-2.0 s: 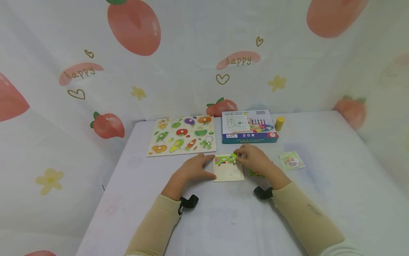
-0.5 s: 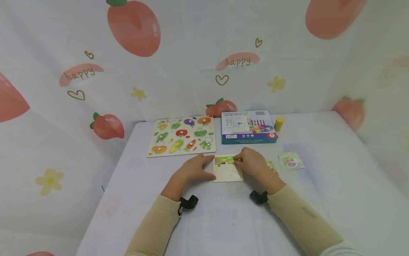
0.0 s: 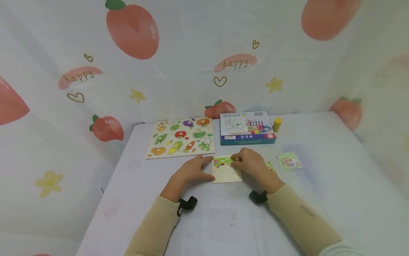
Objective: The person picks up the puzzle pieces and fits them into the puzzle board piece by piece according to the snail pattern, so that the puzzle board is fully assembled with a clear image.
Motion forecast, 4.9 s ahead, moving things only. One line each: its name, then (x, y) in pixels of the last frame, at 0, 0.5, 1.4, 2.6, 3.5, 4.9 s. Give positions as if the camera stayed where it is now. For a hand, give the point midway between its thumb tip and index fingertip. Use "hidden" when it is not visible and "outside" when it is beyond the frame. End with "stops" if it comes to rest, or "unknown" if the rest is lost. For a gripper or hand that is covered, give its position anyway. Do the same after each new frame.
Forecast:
green and red edge puzzle piece: hidden (252, 169) (252, 169) (253, 167) (254, 161) (258, 149)
right hand: (230, 162) (231, 156) (244, 152) (252, 169) (254, 163) (259, 153)

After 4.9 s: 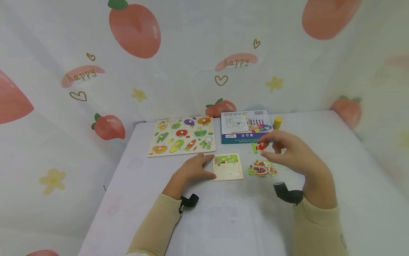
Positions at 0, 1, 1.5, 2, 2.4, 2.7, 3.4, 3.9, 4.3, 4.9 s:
green and red edge puzzle piece: (259, 147) (222, 155) (220, 160) (221, 165) stops
right hand: (259, 151) (223, 155) (219, 162) (219, 168) (219, 170) (220, 172) (218, 169) (217, 169) (217, 169) (220, 158)

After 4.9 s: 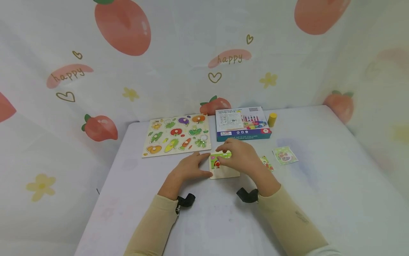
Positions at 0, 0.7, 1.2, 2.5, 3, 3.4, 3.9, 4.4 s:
right hand: (216, 157) (226, 150) (246, 143) (256, 162) (256, 163) (256, 163) (253, 162) (258, 157)

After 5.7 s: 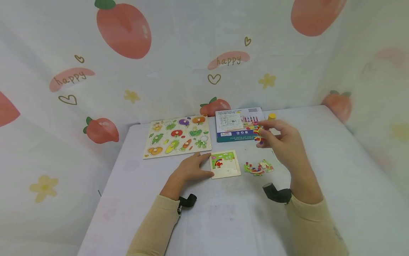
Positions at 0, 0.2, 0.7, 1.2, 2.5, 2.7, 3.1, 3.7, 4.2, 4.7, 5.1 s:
red snail-shell center puzzle piece: (258, 134) (251, 133) (231, 144) (224, 154) (224, 162) stops
right hand: (258, 127) (248, 131) (230, 141) (222, 154) (220, 164) (220, 164) (219, 161) (226, 150) (241, 143) (258, 146) (263, 154)

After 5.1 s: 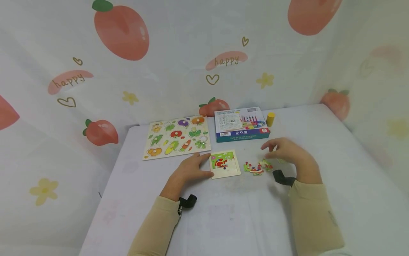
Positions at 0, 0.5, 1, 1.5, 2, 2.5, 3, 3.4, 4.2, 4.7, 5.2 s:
pale green and cream edge puzzle piece: (264, 162) (264, 161) (264, 161) (266, 157) (270, 147) (266, 143) (251, 143) (237, 150) (232, 161) stops
right hand: (262, 154) (263, 165) (264, 164) (267, 156) (272, 148) (268, 143) (253, 146) (239, 152) (233, 161) (232, 163) (229, 164)

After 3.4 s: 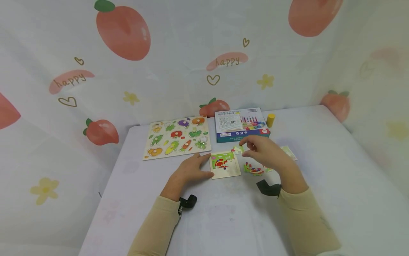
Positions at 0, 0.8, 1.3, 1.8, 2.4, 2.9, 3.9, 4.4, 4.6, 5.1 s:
pale green and cream edge puzzle piece: (238, 150) (232, 161) stops
right hand: (240, 152) (233, 161) (232, 163) (229, 165) (230, 166) (231, 164) (230, 164) (231, 162) (233, 158) (237, 151)

